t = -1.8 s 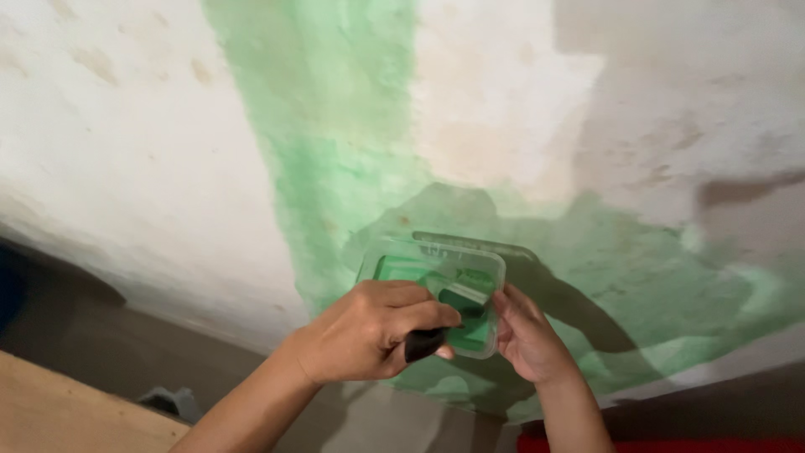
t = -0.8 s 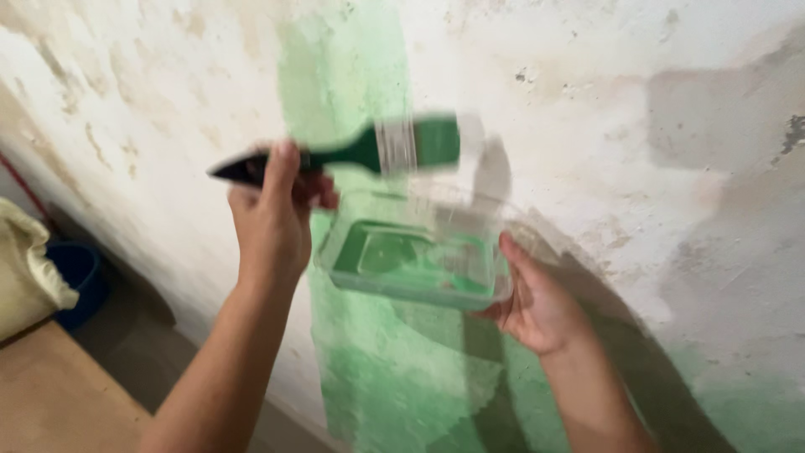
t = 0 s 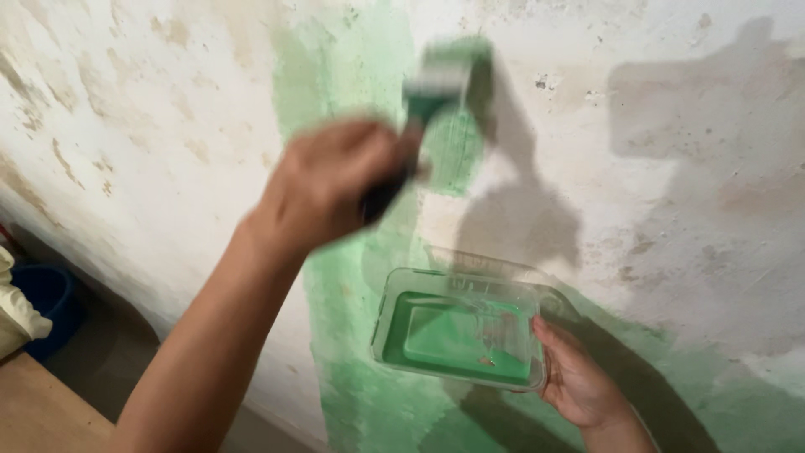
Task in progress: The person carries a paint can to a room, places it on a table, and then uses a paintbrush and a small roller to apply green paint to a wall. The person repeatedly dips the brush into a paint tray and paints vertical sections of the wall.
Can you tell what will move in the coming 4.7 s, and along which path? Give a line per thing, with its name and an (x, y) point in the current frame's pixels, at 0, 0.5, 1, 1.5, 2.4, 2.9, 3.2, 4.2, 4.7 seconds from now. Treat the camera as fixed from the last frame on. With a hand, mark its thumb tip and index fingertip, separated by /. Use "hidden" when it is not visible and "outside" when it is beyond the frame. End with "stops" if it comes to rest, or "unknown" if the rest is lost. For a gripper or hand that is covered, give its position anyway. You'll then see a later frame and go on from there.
green and black paintbrush: (425, 111) (429, 234) (426, 228) (452, 121) (401, 141) (396, 171) (378, 147) (412, 178) (411, 179)
clear plastic paint tray: (460, 331) (476, 341) (474, 347) (469, 355) (473, 363) (474, 361) (475, 360) (471, 353) (469, 353)
left hand: (412, 163)/(408, 164) (434, 251)/(430, 245) (431, 257)/(421, 248) (449, 180)/(437, 160) (382, 155)/(375, 148) (368, 168)/(367, 165) (372, 168)/(361, 159) (414, 224)/(405, 197) (422, 227)/(410, 204)
right hand: (542, 323)/(508, 321) (555, 339)/(532, 335) (550, 347)/(526, 344) (551, 361)/(520, 353) (556, 370)/(525, 360) (558, 365)/(527, 356) (557, 366)/(526, 357) (558, 361)/(528, 350) (553, 360)/(524, 349)

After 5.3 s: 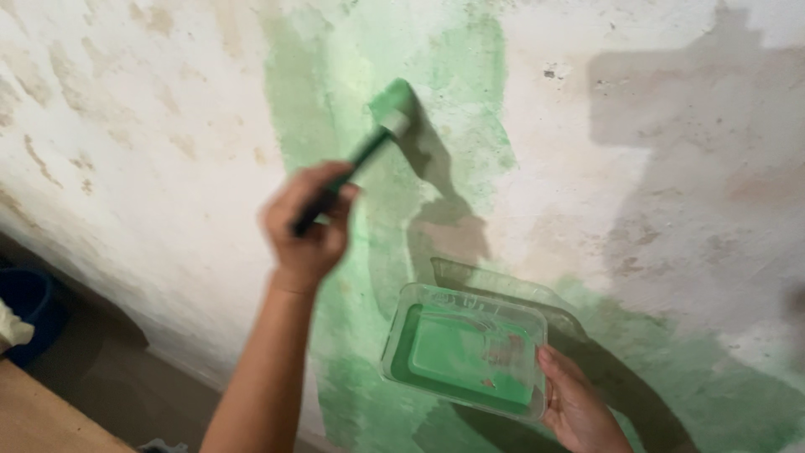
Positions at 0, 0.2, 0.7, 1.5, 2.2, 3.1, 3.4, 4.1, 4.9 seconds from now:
green and black paintbrush: (365, 151) (444, 231) (322, 117) (461, 247) (468, 227) (412, 275) (390, 165) (404, 223) (366, 243)
clear plastic paint tray: (465, 350) (465, 349) (455, 347) (482, 379) (482, 364) (475, 357) (476, 337) (484, 336) (487, 347)
left hand: (359, 181)/(349, 168) (426, 263)/(422, 245) (308, 158)/(308, 147) (446, 286)/(455, 269) (457, 260)/(477, 241) (405, 297)/(405, 279) (342, 173)/(350, 159) (351, 213)/(365, 205) (344, 215)/(340, 228)
right hand: (549, 357)/(523, 345) (546, 353)/(519, 344) (534, 347)/(511, 338) (562, 378)/(536, 367) (561, 369)/(534, 363) (555, 366)/(529, 358) (559, 353)/(533, 342) (564, 349)/(535, 335) (563, 366)/(540, 348)

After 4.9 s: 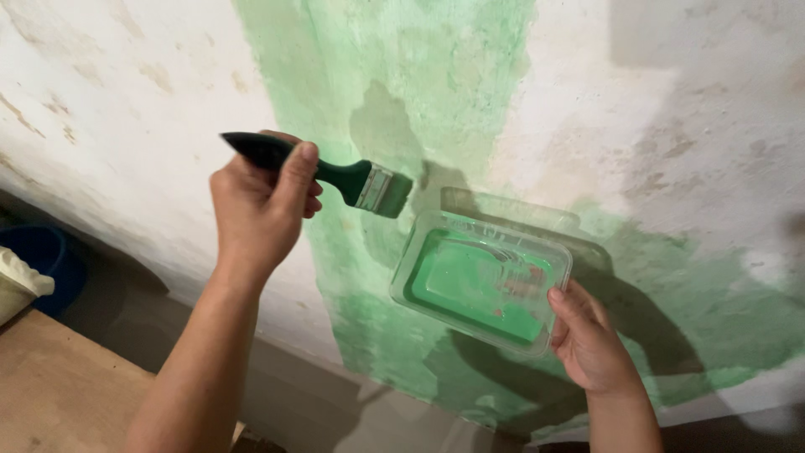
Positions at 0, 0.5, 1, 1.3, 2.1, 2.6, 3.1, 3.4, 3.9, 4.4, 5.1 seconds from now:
green and black paintbrush: (340, 177) (403, 287) (399, 256) (460, 327) (384, 306) (409, 273) outside outside outside (470, 195) (489, 180)
clear plastic paint tray: (481, 279) (467, 281) (463, 296) (460, 300) (451, 321) (456, 308) (534, 81) (559, 121) (529, 230) (539, 286) (532, 288)
left hand: (309, 146)/(309, 163) (409, 307)/(388, 300) (395, 241)/(381, 250) (445, 354)/(449, 346) (377, 311)/(374, 309) (388, 228)/(390, 246) outside (498, 33)/(480, 3) outside (467, 226)/(460, 211) (482, 205)/(498, 188)
right hand: (557, 290)/(534, 277) (535, 301)/(515, 280) (526, 315)/(505, 295) (526, 320)/(504, 299) (528, 322)/(503, 304) (536, 311)/(511, 297) (705, 32)/(626, 41) (706, 87)/(646, 84) (638, 241)/(597, 233) (626, 286)/(601, 281) (617, 294)/(579, 276)

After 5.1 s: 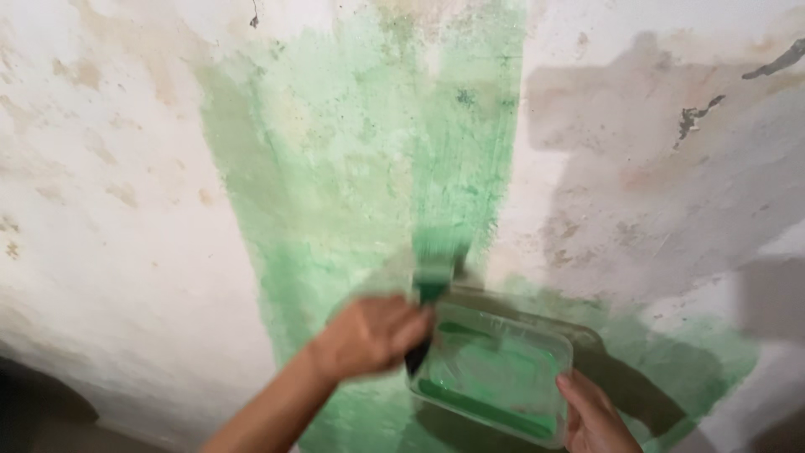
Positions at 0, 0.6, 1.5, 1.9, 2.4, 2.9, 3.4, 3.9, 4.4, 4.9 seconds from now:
green and black paintbrush: (429, 292) (404, 212) (357, 304) (410, 97) (444, 221) (401, 318) (362, 279) (338, 321) (344, 300) (451, 202)
clear plastic paint tray: (491, 374) (495, 377) (506, 392) (495, 395) (521, 427) (508, 406) (462, 409) (474, 411) (473, 395) (470, 370)
left hand: (427, 313)/(436, 299) (396, 249)/(408, 235) (361, 345)/(358, 323) (401, 108)/(396, 86) (445, 242)/(446, 247) (407, 358)/(405, 334) (375, 320)/(366, 296) (325, 337)/(325, 328) (327, 322)/(327, 313) (441, 227)/(455, 213)
right hand: (562, 370)/(529, 357) (574, 388)/(551, 372) (581, 400)/(556, 384) (571, 401)/(549, 386) (605, 436)/(584, 423) (572, 404)/(541, 396) (530, 399)/(509, 392) (539, 406)/(522, 398) (545, 400)/(527, 389) (536, 376)/(527, 365)

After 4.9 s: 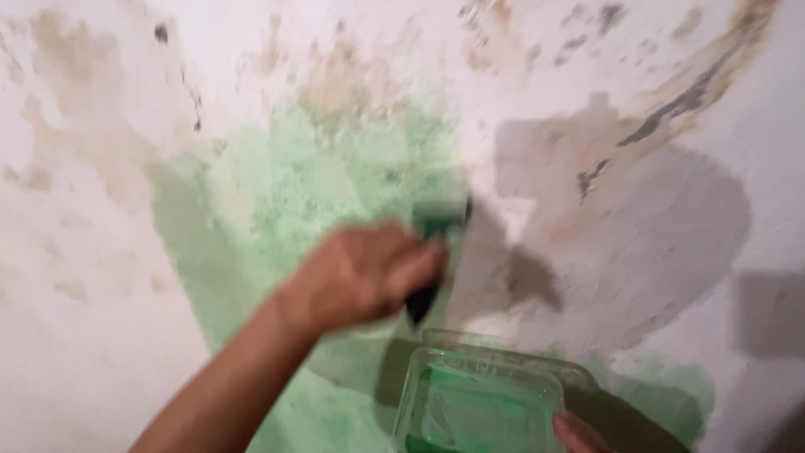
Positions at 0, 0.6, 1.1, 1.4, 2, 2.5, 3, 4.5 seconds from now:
green and black paintbrush: (434, 237) (446, 272) (388, 351) (367, 424) outside (409, 435) (345, 209) (420, 249)
clear plastic paint tray: (481, 405) (516, 416) (477, 430) (447, 443) outside outside (470, 295) (531, 383)
left hand: (426, 263)/(438, 248) (433, 299)/(453, 291) (388, 395)/(380, 366) outside/(367, 445) outside (372, 391)/(386, 409) (255, 197)/(278, 225) (421, 266)/(427, 255)
right hand: (551, 409)/(542, 396) (588, 414)/(566, 405) (544, 428)/(520, 407) (513, 447)/(497, 417) (523, 452)/(500, 436) (532, 442)/(510, 431) (568, 263)/(524, 263) (621, 373)/(592, 375)

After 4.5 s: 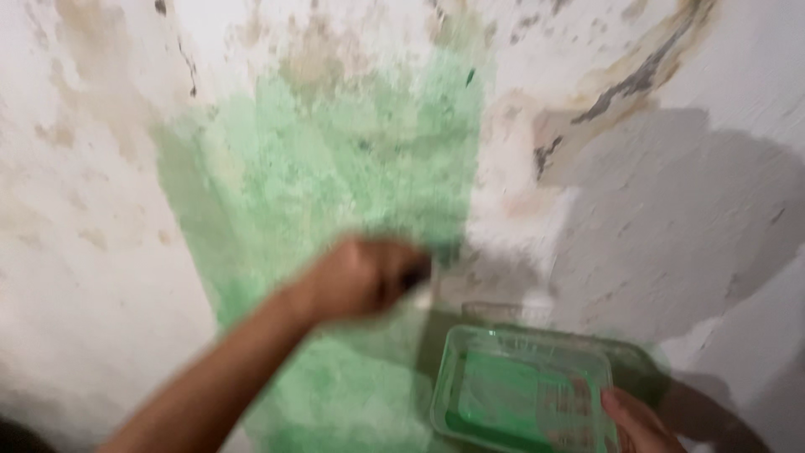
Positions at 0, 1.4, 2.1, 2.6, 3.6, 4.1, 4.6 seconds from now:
green and black paintbrush: (425, 262) (373, 327) (325, 343) (314, 254) (271, 338) (260, 206) (242, 193)
clear plastic paint tray: (523, 391) (491, 419) (453, 443) (425, 430) (407, 429) (380, 343) (398, 391)
left hand: (426, 277)/(431, 267) (371, 352)/(375, 348) (321, 382)/(319, 366) (323, 281)/(325, 263) (264, 372)/(268, 352) (251, 232)/(253, 230) (242, 208)/(243, 208)
right hand: (609, 384)/(582, 386) (561, 406)/(540, 403) (521, 440)/(512, 427) (491, 427)/(476, 411) (470, 418)/(457, 407) (448, 375)/(436, 371) (459, 381)/(445, 377)

